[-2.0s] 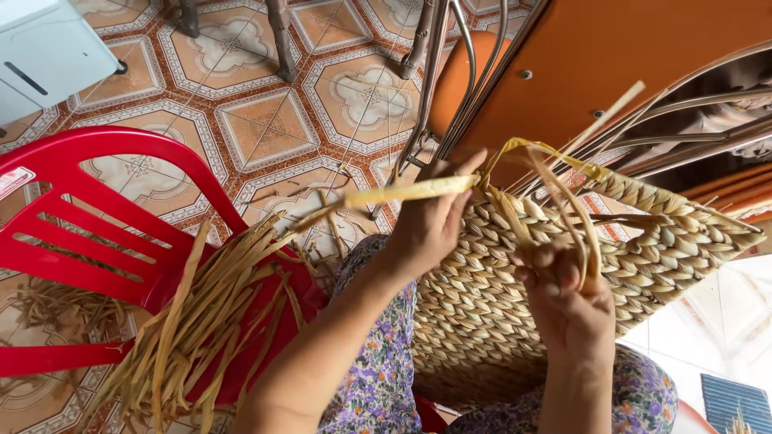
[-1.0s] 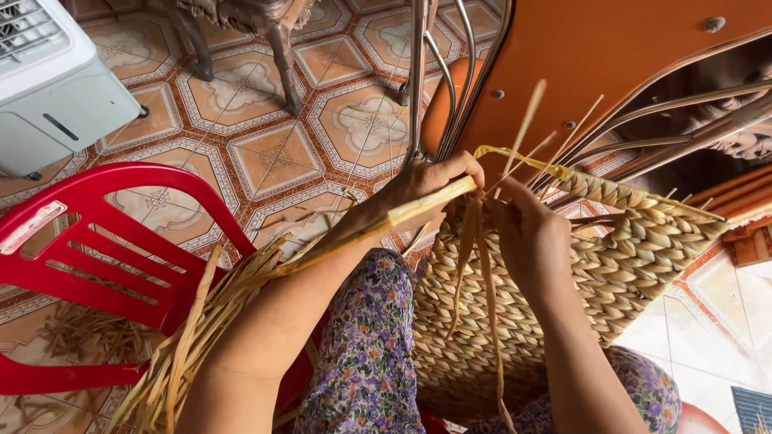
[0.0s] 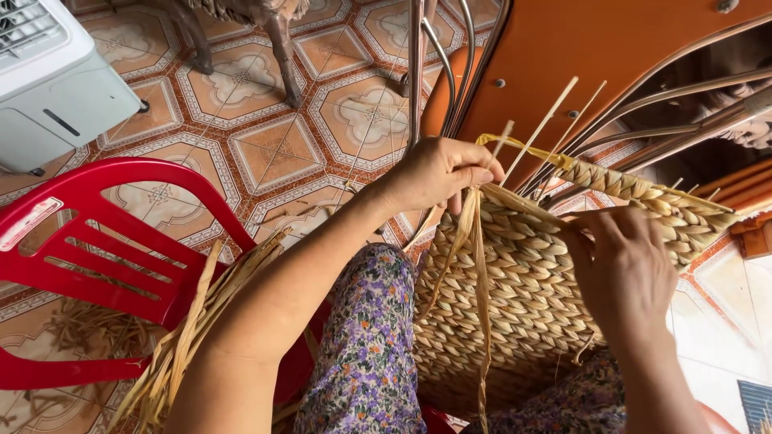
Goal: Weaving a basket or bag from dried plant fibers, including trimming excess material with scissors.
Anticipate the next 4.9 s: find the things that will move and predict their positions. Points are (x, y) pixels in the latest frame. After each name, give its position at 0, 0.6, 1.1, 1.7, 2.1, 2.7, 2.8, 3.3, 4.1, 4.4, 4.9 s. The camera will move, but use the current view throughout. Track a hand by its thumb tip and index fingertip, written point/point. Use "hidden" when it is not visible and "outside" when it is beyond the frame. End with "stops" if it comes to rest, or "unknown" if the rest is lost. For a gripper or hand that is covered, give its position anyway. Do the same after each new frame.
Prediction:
woven fiber basket panel: (537, 280) (538, 282) (544, 279) (539, 280) (541, 283) (536, 279) (537, 279) (542, 275) (545, 280) (553, 284) (558, 281)
left hand: (492, 172)/(497, 175) (506, 195)/(505, 181) (500, 181)/(502, 174) (514, 190)/(523, 189) (510, 166)/(517, 164) (524, 185)/(513, 185) (519, 182)/(511, 181) (530, 181)/(524, 179) (534, 193)/(535, 170) (556, 192)/(549, 182) (549, 216)/(542, 209)
right hand: (566, 233)/(585, 229) (589, 181)/(578, 185) (560, 186)/(543, 188) (545, 224)/(568, 194) (556, 213)/(577, 210) (578, 196)/(584, 195) (561, 209)/(561, 199) (609, 197)/(585, 192) (551, 252)/(577, 245) (602, 245)/(605, 229) (566, 171)/(583, 158)

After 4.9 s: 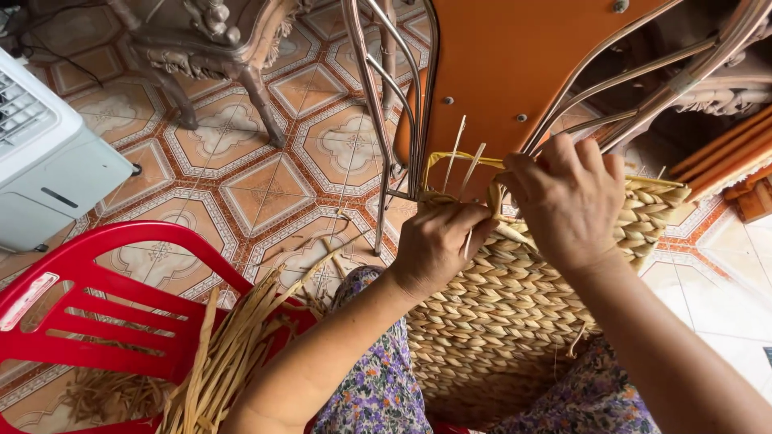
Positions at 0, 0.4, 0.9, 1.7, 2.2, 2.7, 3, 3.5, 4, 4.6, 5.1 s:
left hand: (493, 220)/(484, 215) (488, 226)/(481, 223) (488, 194)/(478, 196) (486, 187)/(497, 188) (477, 180)/(475, 171) (424, 186)/(446, 188) (420, 185)/(441, 188) (512, 220)/(511, 190) (502, 192)/(501, 188) (489, 199)/(508, 181) (486, 175)/(480, 167)
right hand: (502, 175)/(515, 161) (488, 194)/(475, 168) (556, 211)/(546, 195) (536, 185)/(527, 185) (542, 199)/(532, 197) (610, 203)/(595, 210) (646, 205)/(637, 210) outside (496, 235)/(513, 231) (501, 199)/(499, 185) (504, 204)/(500, 178)

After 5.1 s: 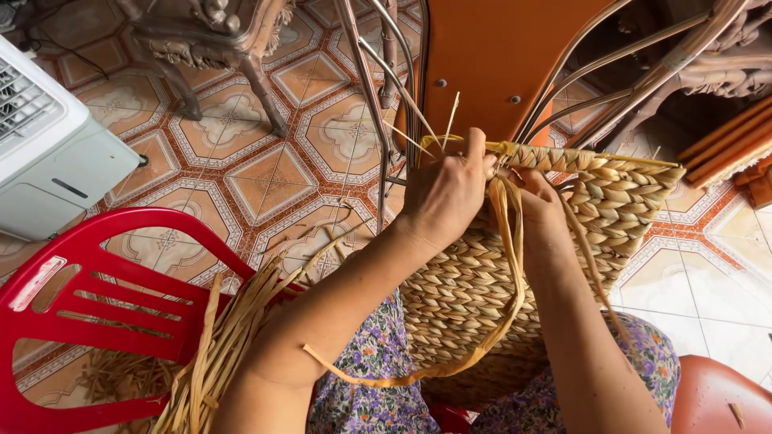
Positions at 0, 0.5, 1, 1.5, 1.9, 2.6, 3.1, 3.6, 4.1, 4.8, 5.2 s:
woven fiber basket panel: (513, 265) (509, 267) (514, 281) (520, 288) (502, 272) (497, 232) (498, 233) (499, 232) (500, 233) (493, 231) (492, 234)
left hand: (486, 156)/(481, 149) (484, 199)/(472, 181) (435, 246)/(439, 243) (347, 291)/(349, 300) (377, 267)/(392, 277) (477, 164)/(477, 161) (470, 156)/(469, 151) (453, 171)/(433, 127) (453, 194)/(456, 163) (456, 153)/(446, 151) (456, 173)/(455, 159)
right hand: (503, 184)/(500, 159) (493, 193)/(499, 175) (495, 208)/(502, 189) (502, 210)/(512, 193) (492, 191)/(484, 177) (487, 149)/(481, 130) (482, 163)/(479, 147) (477, 162)/(476, 152) (503, 147)/(497, 142) (471, 155)/(473, 145) (468, 157)/(464, 150)

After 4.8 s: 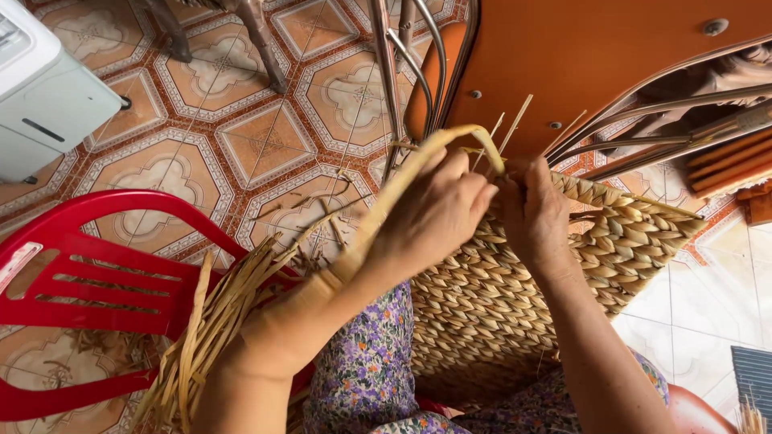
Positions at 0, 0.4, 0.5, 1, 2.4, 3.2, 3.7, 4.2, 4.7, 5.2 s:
woven fiber basket panel: (519, 275) (516, 274) (516, 272) (510, 273) (510, 271) (538, 282) (544, 303) (526, 289) (511, 282) (505, 280)
left hand: (493, 184)/(481, 179) (489, 207)/(490, 189) (472, 191)/(468, 162) (461, 204)/(447, 179) (457, 194)/(456, 155) (461, 193)/(457, 198) (441, 205)/(442, 211) (437, 197)/(427, 193) (416, 189)/(417, 179) (425, 201)/(443, 182)
right hand: (504, 180)/(509, 169) (498, 177)/(495, 169) (490, 180)/(487, 179) (504, 168)/(507, 160) (475, 178)/(469, 171) (667, 317)/(642, 304) (671, 329)/(640, 336) (655, 307)/(653, 298) (495, 192)/(497, 177) (489, 199)/(480, 183)

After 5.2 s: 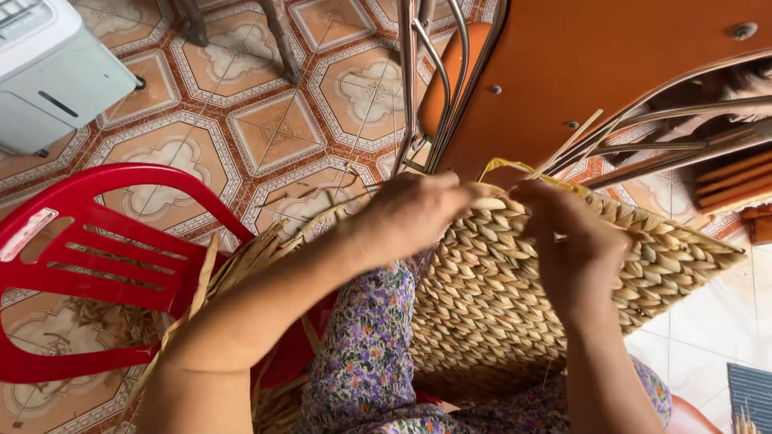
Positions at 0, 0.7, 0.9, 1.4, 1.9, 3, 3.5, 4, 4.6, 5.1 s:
woven fiber basket panel: (537, 283) (534, 282) (537, 281) (539, 284) (540, 285) (544, 275) (545, 276) (537, 277) (534, 278) (553, 279)
left hand: (458, 198)/(479, 181) (474, 181)/(470, 177) (479, 162)/(505, 150) (462, 152)/(480, 157) (339, 110)/(367, 102) (474, 178)/(471, 174) (479, 189)/(495, 190) (487, 193)/(500, 181) (494, 180)/(487, 171) (507, 193)/(519, 181)
right hand: (528, 201)/(520, 184) (499, 196)/(498, 165) (506, 216)/(497, 174) (603, 188)/(589, 182) (507, 168)/(499, 150) (460, 152)/(464, 140) (534, 183)/(526, 167) (509, 195)/(515, 178) (531, 225)/(543, 211) (570, 313)/(549, 290)

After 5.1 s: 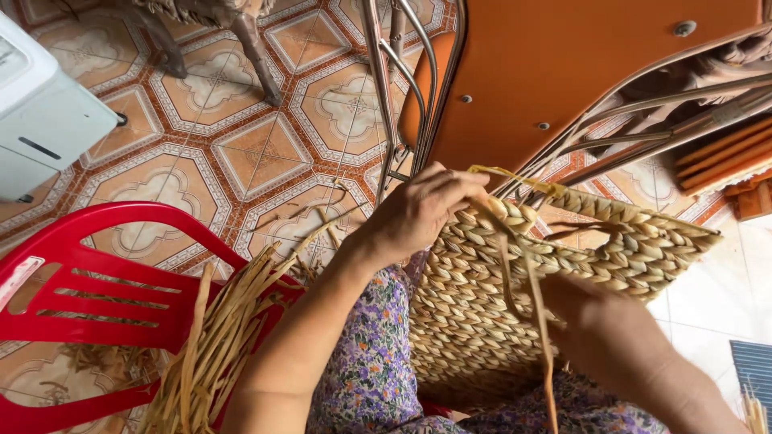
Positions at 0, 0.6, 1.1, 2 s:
woven fiber basket panel: (526, 283) (543, 289) (540, 292) (547, 290)
left hand: (475, 203)/(485, 191) (495, 176)/(496, 173) (494, 175)/(494, 177) (510, 192)/(509, 184)
right hand: (549, 314)/(527, 293) (518, 219)/(525, 190) (551, 236)/(581, 227) (546, 205)/(548, 203)

